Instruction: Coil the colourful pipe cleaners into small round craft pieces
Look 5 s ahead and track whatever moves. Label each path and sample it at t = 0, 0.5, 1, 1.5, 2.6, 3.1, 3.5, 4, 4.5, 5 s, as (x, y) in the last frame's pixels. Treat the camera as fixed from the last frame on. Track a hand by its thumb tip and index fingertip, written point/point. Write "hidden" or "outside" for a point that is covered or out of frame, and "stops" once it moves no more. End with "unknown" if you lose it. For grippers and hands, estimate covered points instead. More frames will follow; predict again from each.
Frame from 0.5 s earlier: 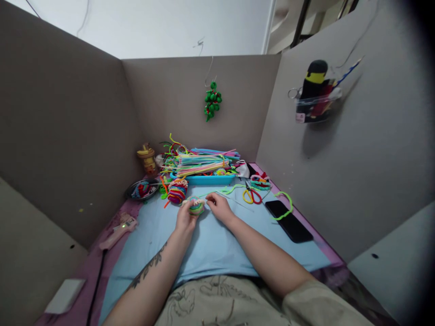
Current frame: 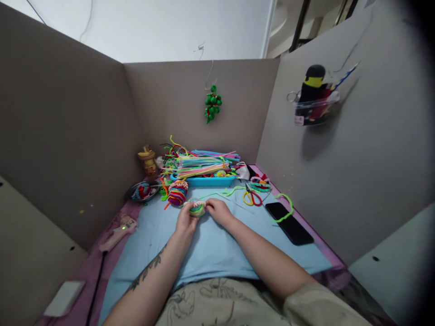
left hand: (194, 203)/(193, 201) (192, 201)/(191, 201) (192, 202)/(192, 200) (193, 202)/(192, 201) (206, 216)/(199, 201) (208, 218)/(204, 204) (208, 214)/(198, 196) (209, 212)/(197, 194) (200, 203)/(196, 202) (202, 207)/(197, 202)
right hand: (208, 206)/(205, 208) (208, 206)/(203, 206) (206, 206)/(202, 206) (207, 206)/(202, 205) (207, 205)/(204, 205) (210, 204)/(205, 203) (211, 204)/(201, 200) (212, 202)/(204, 196) (201, 207)/(199, 206) (206, 205)/(202, 204)

